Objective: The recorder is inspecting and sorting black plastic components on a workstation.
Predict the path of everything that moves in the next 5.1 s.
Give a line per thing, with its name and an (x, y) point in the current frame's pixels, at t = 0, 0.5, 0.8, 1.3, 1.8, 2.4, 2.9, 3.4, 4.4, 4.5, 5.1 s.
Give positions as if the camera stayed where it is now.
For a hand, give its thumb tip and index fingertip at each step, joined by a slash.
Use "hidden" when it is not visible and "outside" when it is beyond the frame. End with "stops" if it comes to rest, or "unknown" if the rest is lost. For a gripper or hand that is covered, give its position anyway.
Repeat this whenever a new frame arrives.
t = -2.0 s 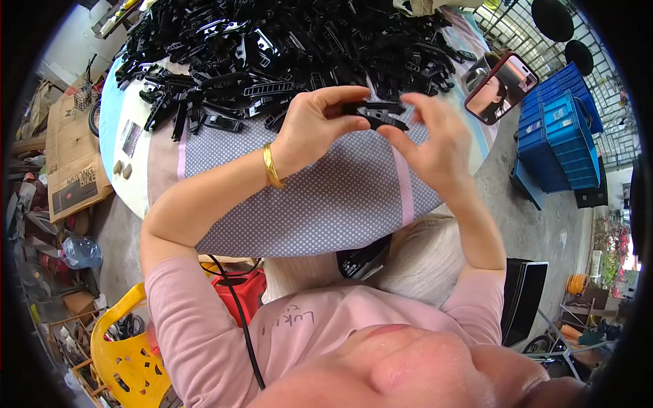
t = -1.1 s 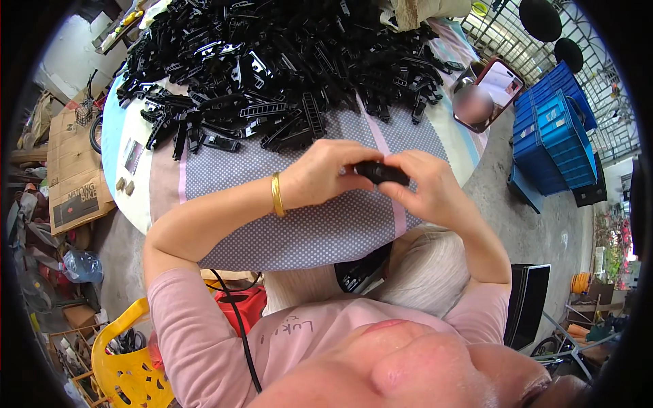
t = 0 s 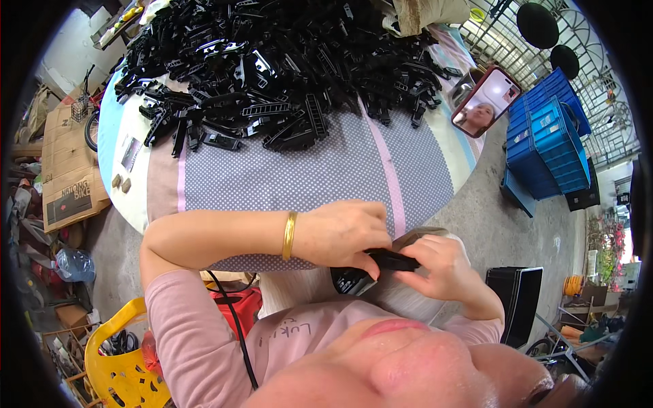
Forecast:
black plastic clip base: hidden hidden (356, 134) (367, 166) (351, 144) (353, 134) (357, 135) (370, 156) hidden hidden hidden
black plastic clip cover: hidden hidden hidden (372, 71) (400, 155) (375, 143) (375, 146) (375, 151) hidden hidden hidden
left hand: (366, 269)/(387, 244) (312, 145)/(318, 132) (354, 173)/(374, 159) (352, 191)/(375, 179) (346, 145)/(356, 127) (354, 146)/(360, 125) (360, 153)/(365, 123) (364, 160)/(371, 137) (343, 155)/(336, 122) (345, 155)/(339, 123) (349, 179)/(355, 166)
right hand: (398, 277)/(404, 253) (403, 126)/(399, 113) (360, 37)/(346, 29) (363, 83)/(363, 64) (403, 162)/(403, 143) (374, 159)/(380, 139) (373, 158)/(379, 138) (372, 179)/(374, 139) (388, 152)/(381, 137) (369, 122)/(364, 107) (336, 74)/(330, 50)

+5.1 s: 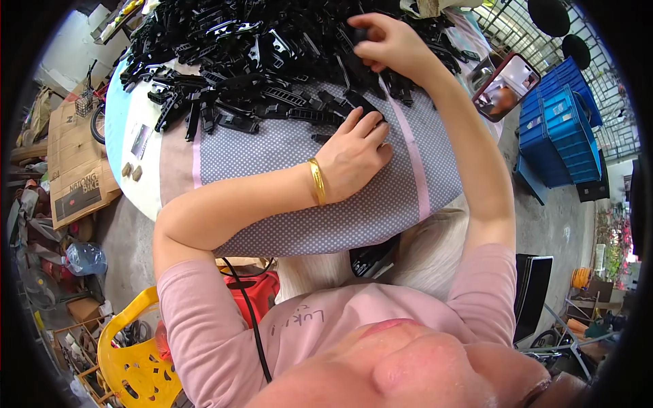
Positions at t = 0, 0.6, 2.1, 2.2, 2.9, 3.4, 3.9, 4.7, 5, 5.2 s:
black plastic clip base: (365, 107) (396, 120) (400, 133) (403, 134) (438, 230) hidden hidden hidden hidden hidden
black plastic clip cover: (361, 36) (425, 112) (405, 130) (409, 133) (438, 230) hidden hidden hidden hidden hidden
black plastic clip base: hidden hidden hidden hidden hidden (358, 139) (363, 136) (389, 150) (389, 116) (382, 121)
black plastic clip cover: hidden hidden hidden hidden hidden hidden hidden (401, 80) (425, 108) (413, 117)
left hand: (374, 160)/(380, 147) (381, 113)/(395, 104) (393, 143)/(404, 115) (396, 146)/(405, 116) (358, 161)/(374, 140) (383, 172)/(392, 153) (385, 171)/(400, 154) (373, 162)/(391, 141) (384, 132)/(388, 111) (384, 123)/(383, 100)
right hand: (360, 53)/(352, 29) (425, 127)/(421, 101) (397, 155)/(402, 124) (400, 156)/(405, 129) (448, 236)/(448, 214) (366, 3)/outside (359, 14)/(361, 2) (387, 83)/(389, 61) (425, 107)/(417, 95) (421, 116)/(406, 102)

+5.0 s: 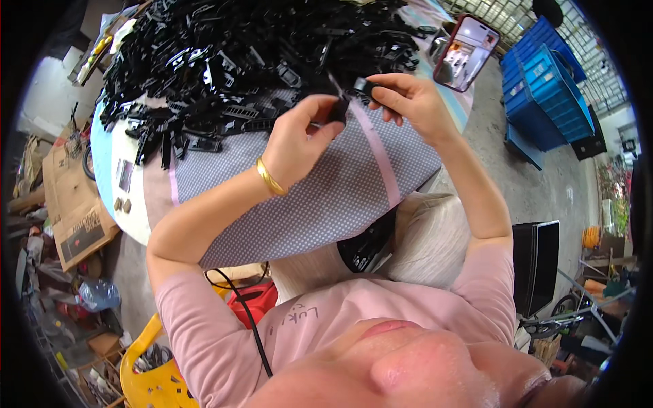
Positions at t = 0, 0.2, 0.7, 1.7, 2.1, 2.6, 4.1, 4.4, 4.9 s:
black plastic clip base: (338, 110) (332, 117) (319, 110) (345, 130) (383, 178) (398, 204) hidden hidden hidden
black plastic clip cover: (373, 93) (363, 104) (346, 116) (351, 128) (385, 176) (398, 202) hidden hidden hidden
black plastic clip base: (315, 105) (315, 105) (315, 105) (315, 105) (315, 105) (315, 105) (338, 123) (325, 111) (332, 139)
black plastic clip cover: hidden hidden hidden hidden hidden hidden (328, 57) (356, 116) (351, 132)
left hand: (336, 127)/(336, 105) (332, 118)/(331, 96) (328, 124)/(325, 99) (339, 140)/(343, 114) (362, 200)/(369, 167) (366, 212)/(376, 174) (340, 129)/(344, 111) (329, 119)/(336, 101) (328, 109)/(347, 120)
right hand: (372, 92)/(364, 82) (369, 102)/(354, 92) (353, 125)/(339, 105) (354, 151)/(355, 121) (396, 194)/(390, 168) (408, 217)/(398, 190) (336, 70)/(328, 49) (366, 126)/(351, 102) (367, 143)/(346, 122)

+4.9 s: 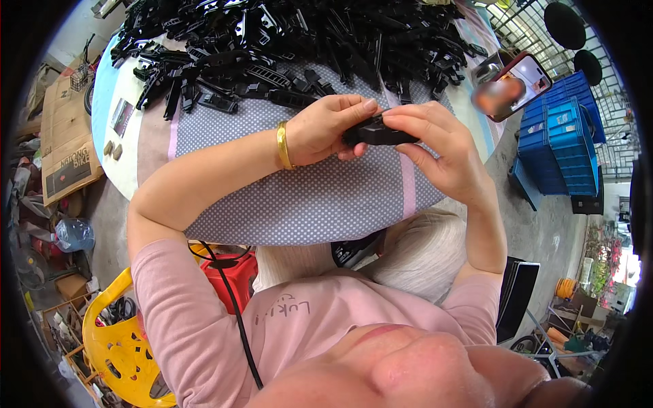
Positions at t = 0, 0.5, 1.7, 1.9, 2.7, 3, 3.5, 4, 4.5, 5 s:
black plastic clip base: (369, 134) (381, 138) (395, 153) (398, 181) hidden hidden hidden hidden hidden hidden
black plastic clip cover: (388, 131) (390, 137) (398, 152) (401, 179) hidden hidden hidden hidden hidden hidden
black plastic clip base: (318, 85) (318, 85) (318, 85) (318, 85) (350, 98) (367, 119) (361, 88) (372, 94) (391, 114) (403, 125)
black plastic clip cover: hidden hidden hidden hidden hidden (396, 9) (392, 101) (383, 101) (385, 110) (398, 123)
left hand: (370, 99)/(384, 116) (390, 145)/(391, 132) (378, 170)/(398, 139) (377, 203)/(403, 151) (354, 139)/(365, 126) (378, 138)/(385, 106) (369, 101)/(369, 79) (369, 114)/(371, 77) (373, 125)/(383, 91) (383, 151)/(394, 107)
right hand: (402, 148)/(390, 121) (399, 157)/(391, 119) (395, 172)/(397, 140) (410, 201)/(411, 177) (402, 29)/(397, 8) (395, 23)/(390, 2) (398, 116)/(387, 86) (387, 117)/(382, 89) (380, 139)/(388, 102) (398, 146)/(401, 119)

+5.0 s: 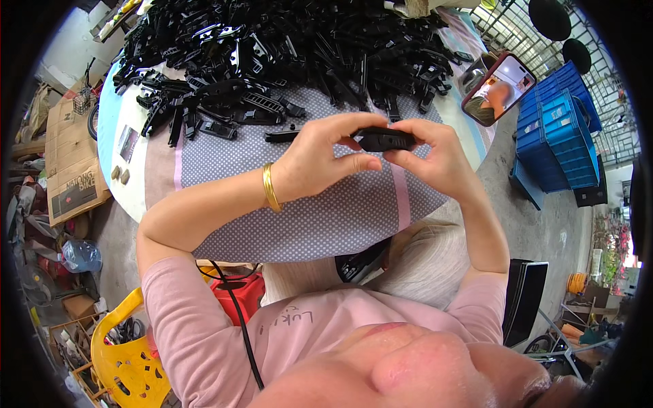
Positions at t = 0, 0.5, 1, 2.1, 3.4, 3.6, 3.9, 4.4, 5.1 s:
black plastic clip base: (383, 141) (389, 169) (411, 241) hidden hidden hidden hidden hidden hidden
black plastic clip cover: (386, 139) (393, 167) (412, 241) hidden hidden hidden hidden hidden hidden
black plastic clip base: (282, 136) (282, 136) hidden (347, 113) (373, 147) (372, 147) (382, 166) hidden hidden
black plastic clip cover: hidden hidden hidden (393, 92) (371, 137) (370, 141) (385, 165) hidden hidden
black plastic clip base: hidden hidden hidden hidden hidden hidden hidden (351, 107) (367, 137)
left hand: (374, 166)/(381, 123) (370, 196)/(388, 151) (300, 147)/(303, 140) (344, 104)/(364, 102) (358, 154)/(371, 123) (357, 157)/(369, 130) (367, 181)/(384, 151) (335, 118)/(357, 97) (362, 151)/(375, 130)
right hand: (388, 160)/(389, 134) (396, 188)/(398, 159) (429, 255)/(423, 233) (409, 85)/(391, 77) (378, 163)/(377, 126) (377, 162)/(378, 135) (392, 182)/(396, 162) (440, 228)/(438, 208) (374, 29)/(369, 23)

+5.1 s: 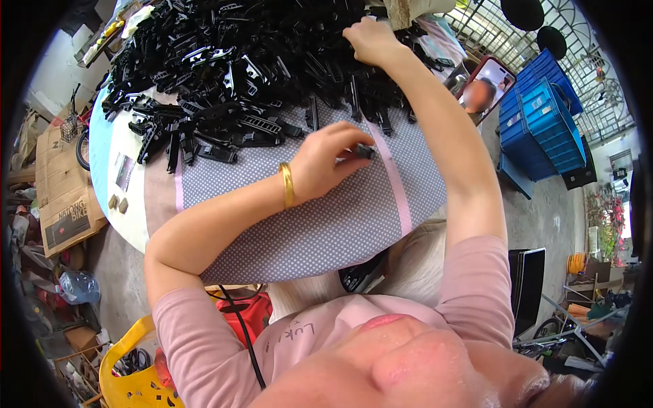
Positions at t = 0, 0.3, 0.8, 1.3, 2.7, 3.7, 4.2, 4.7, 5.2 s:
black plastic clip base: (362, 151) (354, 136) (348, 130) (351, 143) (360, 156) (378, 186) (414, 249) hidden hidden
black plastic clip cover: hidden (372, 57) (363, 155) (365, 147) (364, 155) (382, 185) (414, 248) hidden hidden
black plastic clip base: hidden hidden hidden hidden hidden hidden hidden (362, 152) (335, 116)
left hand: (359, 165)/(370, 144) (355, 147)/(359, 128) (346, 128)/(362, 125) (347, 125)/(349, 139) (350, 166)/(360, 142) (366, 202)/(378, 171) (332, 136)/(345, 116) (353, 158)/(357, 141) (338, 119)/(334, 101)
right hand: (358, 44)/(352, 39) (365, 71)/(360, 40) (374, 155)/(372, 133) (372, 152)/(371, 133) (365, 174)/(370, 148) (382, 201)/(387, 177) (424, 257)/(421, 239) (359, 53)/(351, 37) (354, 71)/(353, 49)

